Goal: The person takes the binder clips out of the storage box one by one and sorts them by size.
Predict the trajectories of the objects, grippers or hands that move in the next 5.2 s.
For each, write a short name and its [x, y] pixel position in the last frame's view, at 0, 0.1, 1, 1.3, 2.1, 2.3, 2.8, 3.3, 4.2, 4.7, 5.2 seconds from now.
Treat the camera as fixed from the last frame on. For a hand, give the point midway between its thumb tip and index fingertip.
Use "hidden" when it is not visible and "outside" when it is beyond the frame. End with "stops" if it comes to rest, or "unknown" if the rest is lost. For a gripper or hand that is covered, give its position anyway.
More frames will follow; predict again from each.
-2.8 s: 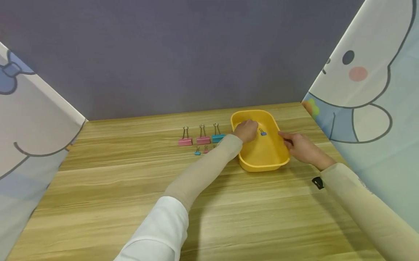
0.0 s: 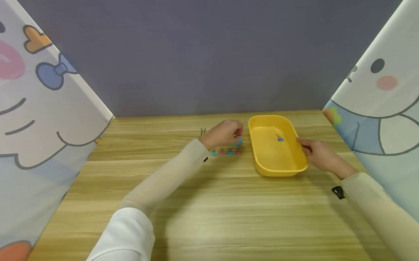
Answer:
left hand: [241, 138] [236, 137] [208, 152] [205, 156] [204, 146] [209, 141] [230, 134] [253, 134] [279, 140] [281, 141] [283, 142]

